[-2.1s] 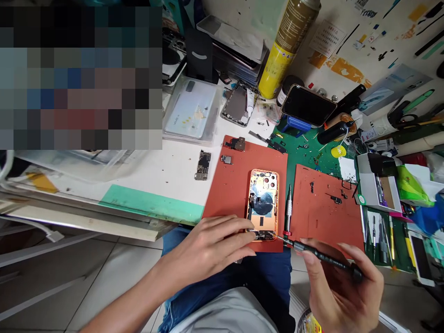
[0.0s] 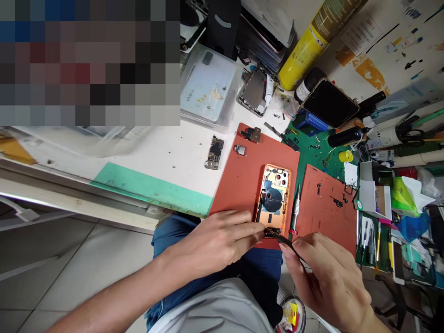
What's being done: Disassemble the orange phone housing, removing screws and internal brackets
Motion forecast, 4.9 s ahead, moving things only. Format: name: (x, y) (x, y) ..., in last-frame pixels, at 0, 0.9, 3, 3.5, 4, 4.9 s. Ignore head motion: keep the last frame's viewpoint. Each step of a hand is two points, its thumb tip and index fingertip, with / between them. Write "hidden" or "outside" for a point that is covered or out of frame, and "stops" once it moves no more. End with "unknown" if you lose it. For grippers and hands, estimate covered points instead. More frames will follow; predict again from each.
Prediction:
black screwdriver: (289, 243) (286, 242) (365, 237) (364, 239) hidden hidden
silver screwdriver with red cap: (296, 209) (296, 209) (296, 209) (296, 209) (296, 209) (367, 259)
right hand: (291, 249)/(288, 250) (291, 248)/(287, 254) (376, 245)/(373, 238) (380, 236)/(390, 238) (332, 236)/(323, 237) (368, 260)/(365, 260)

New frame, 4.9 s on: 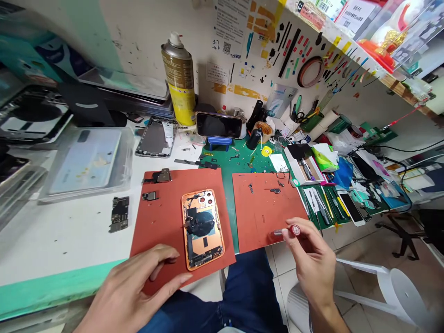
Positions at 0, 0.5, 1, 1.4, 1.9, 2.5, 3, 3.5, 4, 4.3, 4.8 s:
silver screwdriver with red cap: (285, 232) (285, 206) (283, 209) (224, 247) (216, 254) (215, 252) (218, 252) (206, 277) (202, 273) (203, 271) (196, 273)
left hand: (185, 277)/(176, 259) (189, 272)/(179, 258) (180, 265)/(180, 255) (177, 263)/(187, 252) (177, 266)/(186, 259) (174, 267)/(186, 259) (179, 272)/(182, 257) (185, 293)/(194, 271) (184, 290)/(195, 271) (185, 292)/(196, 274) (183, 294)/(194, 270)
right hand: (288, 233)/(289, 233) (283, 209)/(293, 199) (280, 208)/(292, 202) (226, 250)/(237, 232) (217, 258)/(227, 238) (216, 257)/(223, 237) (222, 258)/(224, 237) (215, 272)/(204, 270) (212, 269)/(197, 262) (213, 271)/(198, 263) (206, 276)/(191, 268)

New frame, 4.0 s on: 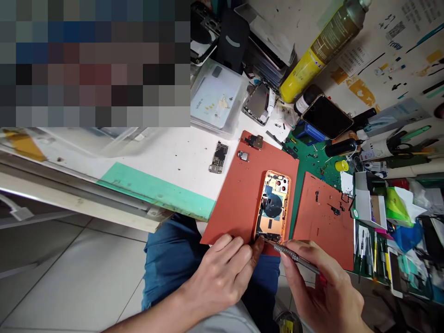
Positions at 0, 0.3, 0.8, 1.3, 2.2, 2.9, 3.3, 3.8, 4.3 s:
silver screwdriver with red cap: (297, 259) (295, 257) (288, 254) (274, 248) (271, 248) (270, 247) (266, 242) (265, 239) (329, 267)
left hand: (253, 254)/(261, 243) (253, 257)/(260, 246) (252, 257)/(263, 243) (253, 257)/(263, 244) (252, 260)/(263, 243) (251, 259)/(262, 245) (250, 259)/(259, 253) (252, 257)/(257, 258) (248, 251)/(263, 240)
right hand: (289, 255)/(294, 246) (287, 257)/(291, 246) (283, 259)/(281, 246) (282, 255)/(274, 251) (280, 255)/(272, 258) (278, 253)/(270, 255) (276, 255)/(267, 258) (279, 256)/(269, 264) (317, 257)/(322, 265)

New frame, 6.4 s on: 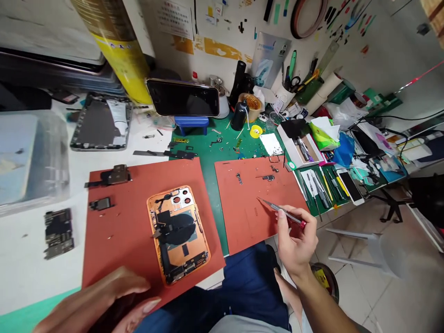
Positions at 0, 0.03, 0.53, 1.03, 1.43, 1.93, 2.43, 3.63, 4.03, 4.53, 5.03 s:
silver screwdriver with red cap: (284, 213) (284, 212) (271, 225) (213, 260) (212, 258) (206, 271) (205, 271) (196, 300) (189, 305) (152, 325) (148, 328)
right hand: (279, 217)/(289, 210) (279, 216)/(289, 209) (269, 228)/(281, 222) (208, 256)/(230, 245) (206, 255)/(227, 245) (203, 270)/(221, 263) (205, 275)/(217, 263) (198, 295)/(184, 307) (191, 295)/(180, 309) (159, 323)/outside (149, 323)/outside

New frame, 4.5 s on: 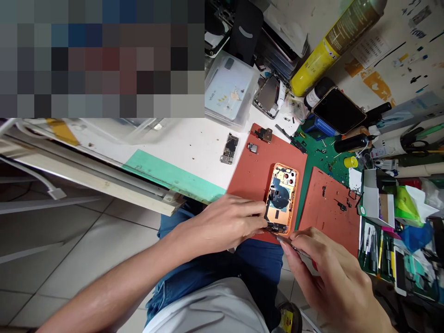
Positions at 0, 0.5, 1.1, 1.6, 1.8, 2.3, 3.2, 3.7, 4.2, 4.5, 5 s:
silver screwdriver with red cap: (291, 245) (292, 245) (309, 242) (304, 235) (304, 235) (306, 238) (314, 256) (307, 253) (305, 252) (298, 248) (289, 243)
left hand: (258, 222)/(271, 226) (259, 221)/(269, 226) (266, 229)/(267, 227) (264, 222)/(266, 226) (265, 222)/(266, 226) (264, 220)/(264, 226) (257, 237)/(264, 237) (255, 236)/(265, 232) (255, 235)/(262, 235) (255, 236)/(256, 241) (256, 236)/(257, 242)
right hand: (290, 247)/(285, 245) (289, 242)/(291, 250) (307, 246)/(321, 242) (307, 237)/(317, 236) (306, 237)/(316, 237) (306, 242)/(318, 239) (309, 258)/(326, 258) (300, 248)/(305, 257) (299, 248)/(303, 255) (293, 253)/(289, 246) (288, 248)/(286, 250)

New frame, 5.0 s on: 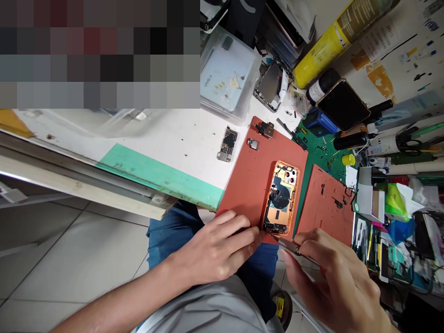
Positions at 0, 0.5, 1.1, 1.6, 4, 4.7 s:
silver screwdriver with red cap: (294, 249) (294, 250) (291, 249) (379, 276) (356, 243) (305, 234)
left hand: (257, 239)/(259, 246) (257, 239)/(260, 245) (256, 238)/(263, 243) (252, 239)/(272, 235) unknown
right hand: (292, 253)/(292, 258) (291, 250)/(290, 255) (290, 249)/(287, 253) (361, 260)/(398, 275) (359, 241)/(362, 247) (315, 231)/(308, 231)

